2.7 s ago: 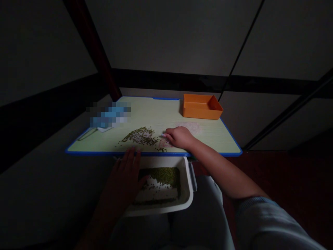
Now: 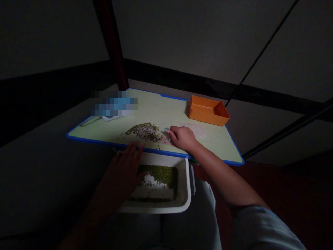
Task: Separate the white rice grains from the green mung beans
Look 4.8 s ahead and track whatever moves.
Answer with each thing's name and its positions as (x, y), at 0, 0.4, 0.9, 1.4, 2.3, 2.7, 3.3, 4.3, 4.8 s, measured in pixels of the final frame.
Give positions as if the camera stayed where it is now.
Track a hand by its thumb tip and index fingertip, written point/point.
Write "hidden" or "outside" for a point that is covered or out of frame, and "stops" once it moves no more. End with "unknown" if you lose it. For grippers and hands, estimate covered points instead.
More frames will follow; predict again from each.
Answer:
clear pink plastic scraper: (166, 138) (165, 137) (164, 142) (165, 143) (169, 135) (171, 130) (152, 130) (150, 133) (149, 133)
right hand: (168, 132)/(170, 134) (167, 131)/(170, 133) (163, 135)/(167, 138) (165, 136)/(169, 140) (171, 128)/(173, 133) (174, 124)/(177, 128) (150, 123)/(154, 124) (146, 130)/(150, 127) (146, 131)/(150, 127)

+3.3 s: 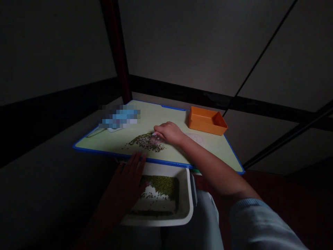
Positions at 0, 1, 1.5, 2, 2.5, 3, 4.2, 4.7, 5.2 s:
clear pink plastic scraper: (155, 140) (152, 143) (151, 144) (157, 146) (165, 146) (167, 143) (178, 147) (177, 147) (176, 149)
right hand: (153, 134)/(157, 134) (149, 140)/(153, 137) (149, 142)/(153, 138) (153, 142)/(157, 138) (162, 142)/(166, 139) (167, 137)/(171, 136) (179, 141)/(182, 144) (178, 141)/(181, 143) (176, 144)/(180, 146)

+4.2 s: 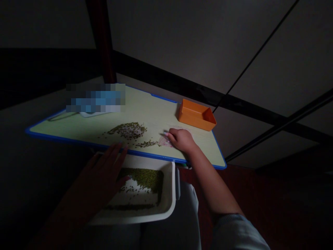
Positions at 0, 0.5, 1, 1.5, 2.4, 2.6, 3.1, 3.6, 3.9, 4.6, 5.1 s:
clear pink plastic scraper: (165, 140) (164, 140) (163, 142) (161, 146) (159, 149) (159, 149) (159, 149) (159, 149) (160, 149) (162, 143) (162, 136)
right hand: (166, 134)/(169, 138) (165, 134)/(169, 137) (163, 136)/(167, 139) (161, 139)/(165, 141) (160, 141)/(164, 144) (159, 141)/(163, 145) (160, 141)/(163, 144) (160, 141)/(163, 144) (161, 140)/(164, 144) (165, 136)/(168, 142) (164, 130)/(169, 135)

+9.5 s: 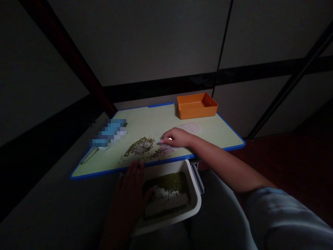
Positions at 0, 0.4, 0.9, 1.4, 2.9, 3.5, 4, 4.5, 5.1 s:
clear pink plastic scraper: (165, 148) (166, 149) (165, 151) (165, 148) (168, 148) (170, 152) stops
right hand: (161, 142)/(171, 144) (161, 143)/(170, 146) (160, 144)/(168, 147) (160, 141)/(167, 144) (162, 143)/(168, 145) (166, 146)/(174, 148) (166, 146)/(175, 149) (166, 146)/(176, 149) (165, 145)/(173, 148)

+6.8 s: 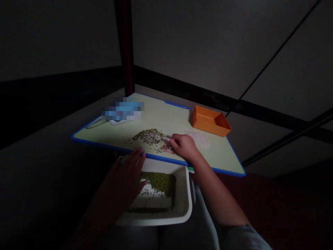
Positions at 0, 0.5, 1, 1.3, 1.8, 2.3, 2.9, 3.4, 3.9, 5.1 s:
right hand: (167, 140)/(172, 146) (169, 144)/(175, 151) (169, 143)/(176, 150) (170, 143)/(177, 150) (169, 145)/(179, 152) (168, 142)/(174, 148) (168, 140)/(173, 147) (166, 140)/(171, 146) (166, 138)/(170, 144) (162, 141)/(168, 147)

